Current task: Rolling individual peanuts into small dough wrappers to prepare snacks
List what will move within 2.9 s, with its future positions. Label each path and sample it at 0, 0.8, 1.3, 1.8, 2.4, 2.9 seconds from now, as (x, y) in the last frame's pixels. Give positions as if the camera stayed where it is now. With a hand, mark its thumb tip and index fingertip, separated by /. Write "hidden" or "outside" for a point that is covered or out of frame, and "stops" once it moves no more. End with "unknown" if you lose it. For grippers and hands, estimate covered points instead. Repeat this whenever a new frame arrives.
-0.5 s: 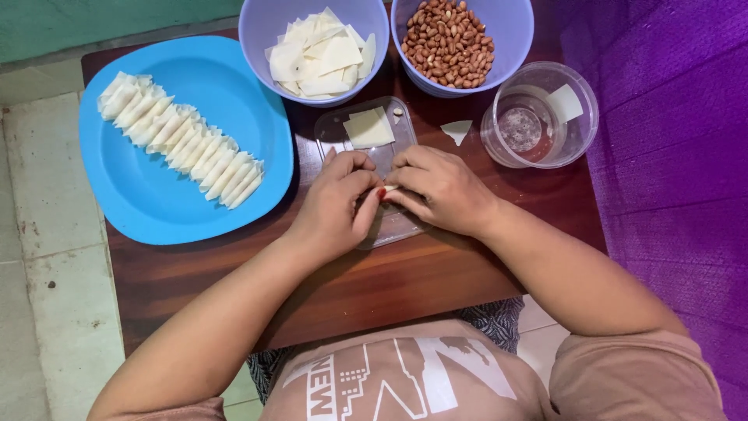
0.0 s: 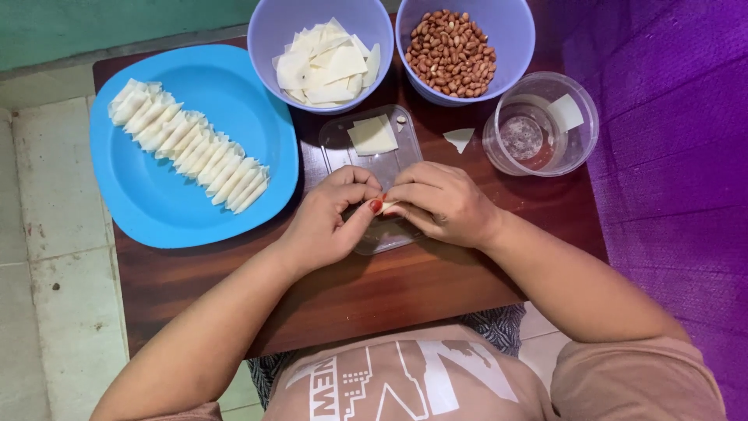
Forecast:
small rolled dough wrapper with peanut: (388, 205) (389, 205) (375, 212) (382, 204) (391, 194) hidden
left hand: (376, 206)/(383, 216) (386, 213)/(387, 203) (385, 213)/(381, 206) (383, 210)/(388, 196) (377, 204)/(391, 192) (200, 176)/(210, 169)

